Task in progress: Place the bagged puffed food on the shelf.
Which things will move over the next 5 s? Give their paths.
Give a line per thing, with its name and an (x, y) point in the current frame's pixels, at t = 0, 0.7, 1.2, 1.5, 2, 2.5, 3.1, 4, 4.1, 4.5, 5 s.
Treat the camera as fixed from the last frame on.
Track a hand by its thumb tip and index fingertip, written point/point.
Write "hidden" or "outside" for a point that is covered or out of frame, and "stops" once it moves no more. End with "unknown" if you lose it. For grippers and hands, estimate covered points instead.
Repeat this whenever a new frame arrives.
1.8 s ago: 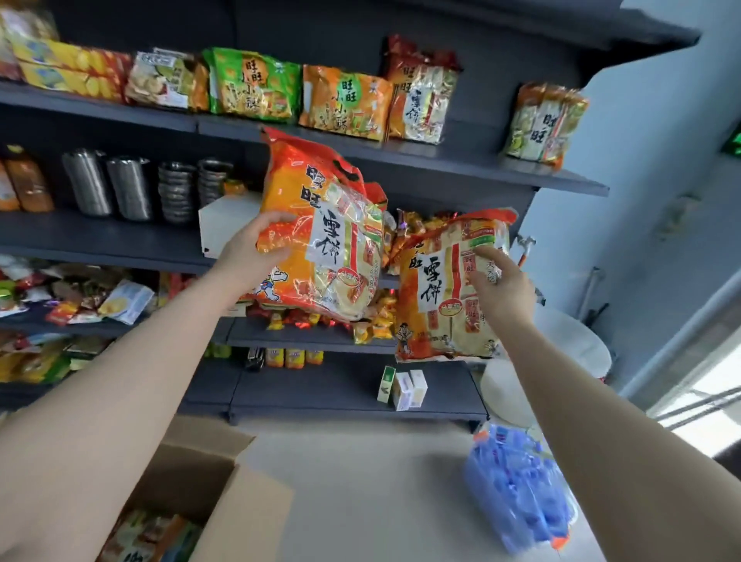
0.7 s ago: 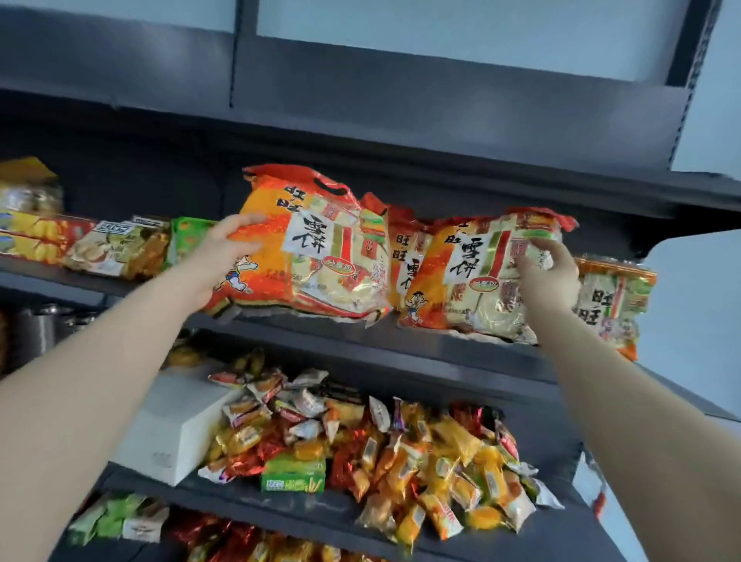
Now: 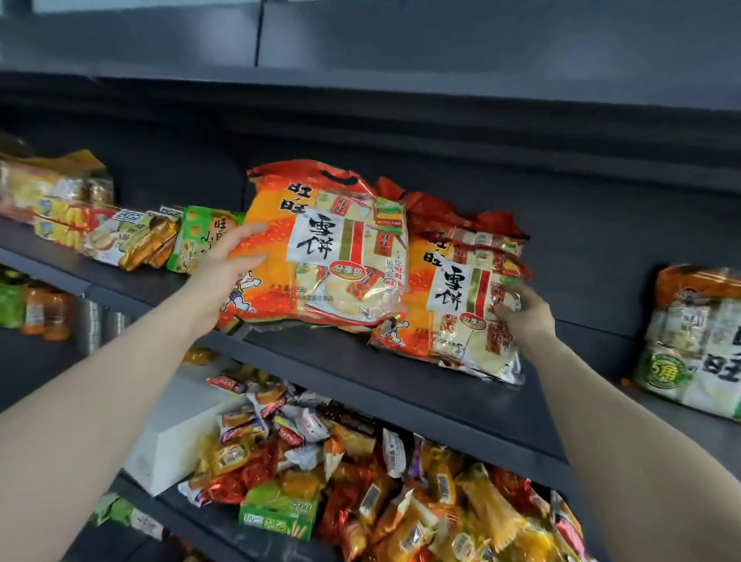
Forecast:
red-orange snow rice cracker bag: (318, 249) (571, 285) (693, 310) (618, 294) (602, 312) (616, 318) (616, 318) (598, 326) (599, 326) (586, 323) (581, 323)
red-orange snow rice cracker bag: (454, 304) (459, 377) (472, 362) (466, 356) (458, 354) (458, 342) (486, 272) (453, 281) (455, 282) (455, 282) (464, 280)
left hand: (263, 255)/(268, 225) (476, 321)/(456, 273) (486, 328)/(473, 318) (474, 337)/(455, 319) (456, 332)/(437, 311) (418, 329)/(394, 308) (423, 326)/(432, 275) (416, 328)/(421, 310) (427, 323)/(434, 301) (436, 330)/(441, 298) (470, 332)/(473, 309)
right hand: (495, 307)/(500, 286) (635, 278)/(680, 268) (726, 301)/outside (642, 290)/(699, 268) (639, 326)/(663, 300) (493, 318)/(506, 319) (527, 270)/(549, 243) (557, 285)/(583, 254) (609, 299)/(658, 271) (582, 334)/(638, 302) (593, 329)/(647, 307)

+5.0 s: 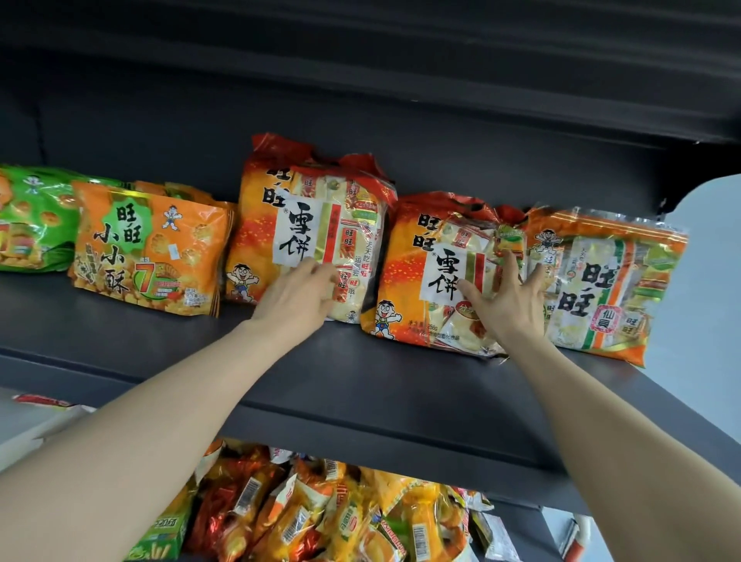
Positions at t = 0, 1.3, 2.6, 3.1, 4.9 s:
left hand: (332, 298)/(335, 271) (366, 314)/(371, 279) unknown
right hand: (461, 280)/(510, 252) (449, 254)/(464, 226) unknown

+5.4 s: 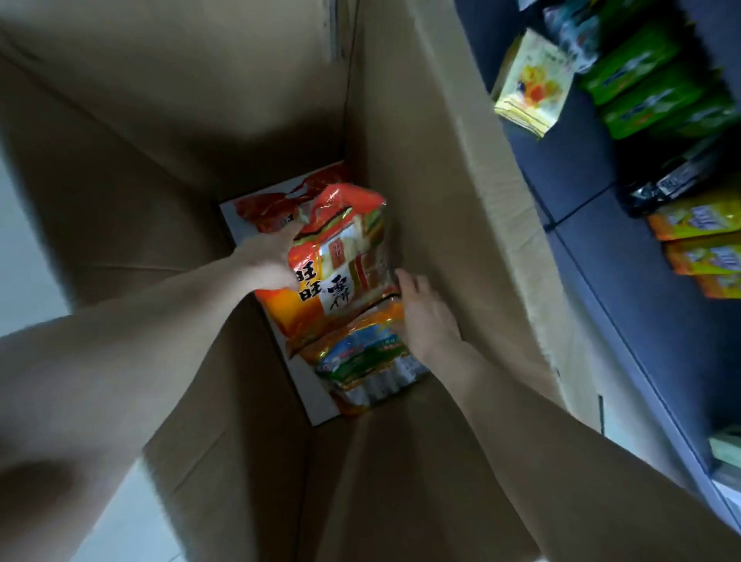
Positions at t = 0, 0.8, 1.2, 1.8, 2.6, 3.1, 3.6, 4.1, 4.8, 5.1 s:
red-orange snow rice cracker bag: (344, 312) (349, 321) (350, 306) (343, 313) (497, 518) hidden hidden hidden hidden hidden
red-orange snow rice cracker bag: (284, 206) (284, 206) (315, 226) (325, 235) (313, 196) hidden hidden hidden hidden hidden
right hand: (398, 324)/(401, 266) (355, 332)/(382, 315) (361, 306)/(389, 295) (361, 335)/(381, 323) (497, 482)/(591, 511) unknown

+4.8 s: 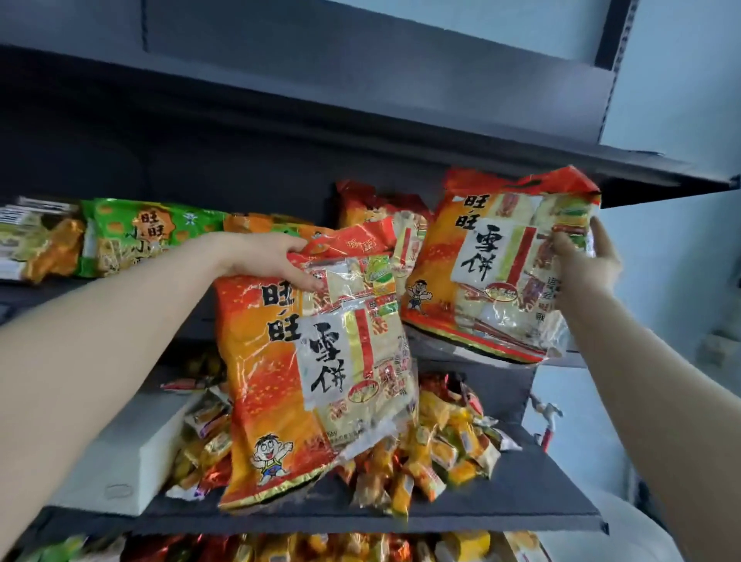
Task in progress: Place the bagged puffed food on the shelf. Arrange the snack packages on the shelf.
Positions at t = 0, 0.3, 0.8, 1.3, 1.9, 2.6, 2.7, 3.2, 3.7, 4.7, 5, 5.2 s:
red-orange snow rice cracker bag: (504, 262) (440, 245) (422, 258) (415, 222) (422, 261) (413, 261) (413, 259) (409, 261) (407, 262) hidden hidden hidden
red-orange snow rice cracker bag: (318, 365) (346, 352) (377, 339) (434, 327) (538, 260) (498, 263) (491, 265) (480, 268) (490, 272) hidden hidden hidden
left hand: (327, 291)/(325, 264) (350, 281)/(324, 247) (374, 279)/(365, 262) (438, 264)/(429, 242) (425, 288)/(429, 236) (409, 301)/(408, 243) (407, 301)/(405, 242) (403, 301)/(400, 241) (403, 287)/(396, 246) outside unknown
right hand: (555, 234)/(593, 217) (467, 215)/(486, 196) (439, 256)/(461, 233) (468, 283)/(473, 279) (573, 234)/(581, 239) (532, 237)/(531, 240) (523, 236)/(527, 239) (502, 247)/(522, 236) (492, 251)/(497, 245) (77, 544)/(86, 492) outside outside

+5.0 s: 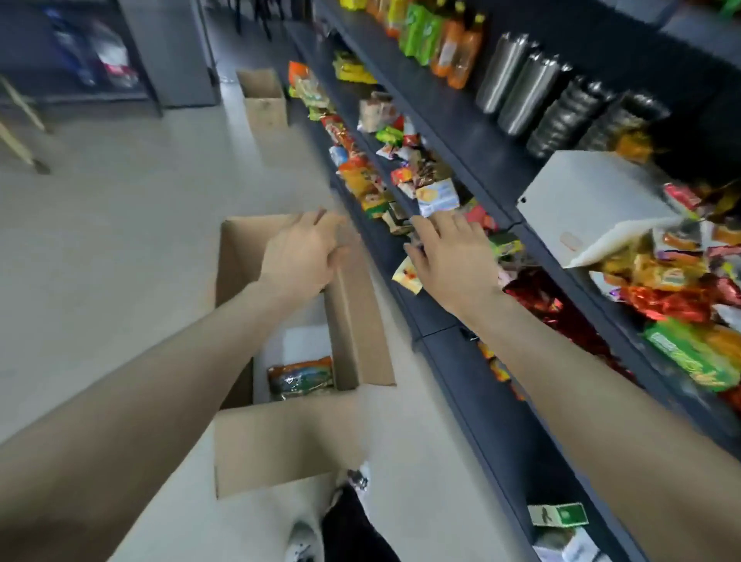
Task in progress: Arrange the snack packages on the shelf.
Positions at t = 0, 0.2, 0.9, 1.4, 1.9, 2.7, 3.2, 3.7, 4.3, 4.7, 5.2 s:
orange-edged senbei cracker bag: (301, 379) (301, 379) (301, 379) (299, 382) (300, 385) (289, 282) (286, 231) (365, 258) outside hidden hidden
left hand: (340, 248)/(340, 220) (274, 282)/(269, 264) (278, 333)/(278, 322) (274, 366)/(275, 358) (272, 365)/(271, 360) (267, 298)/(274, 276) (264, 235)/(266, 226) (328, 229)/(345, 216) outside unknown
right hand: (414, 245)/(424, 228) (344, 260)/(351, 253) (317, 339)/(320, 329) (318, 364)/(317, 354) (317, 356)/(316, 357) (295, 279)/(290, 282) (340, 252)/(354, 220) (423, 257)/(421, 267) unknown

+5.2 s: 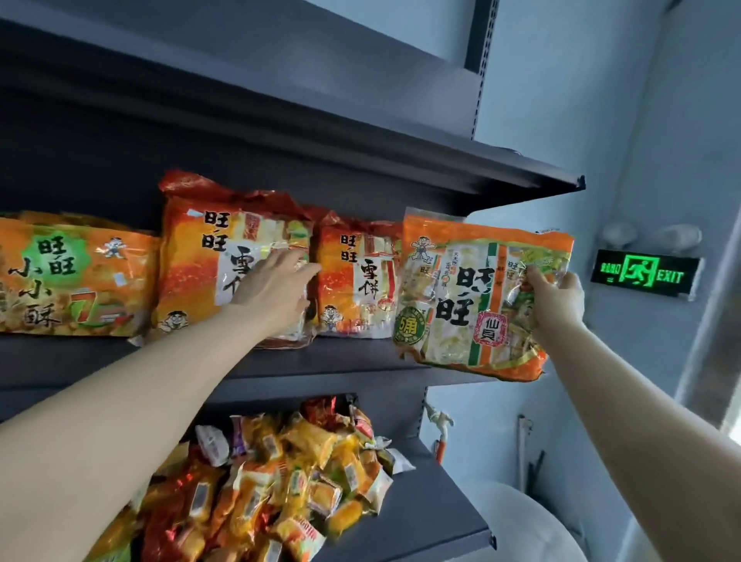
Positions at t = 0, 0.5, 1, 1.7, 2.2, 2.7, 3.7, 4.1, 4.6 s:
orange-edged senbei cracker bag: (480, 297) (488, 279) (447, 286) (444, 285) (447, 278) stops
left hand: (304, 302)/(316, 262) (396, 324)/(392, 265) (378, 329)/(381, 268) (425, 305)/(422, 261) (418, 304)/(431, 261) (423, 301)/(432, 255) (417, 285)/(424, 264) (419, 301)/(421, 289) (418, 306)/(423, 281)
right hand: (531, 265)/(544, 275) (520, 249)/(529, 255) (450, 269)/(476, 253) (447, 290)/(456, 263) (450, 313)/(450, 272) (445, 312)/(452, 265) (467, 278)/(470, 279) (463, 315)/(465, 309) (461, 298)/(474, 285)

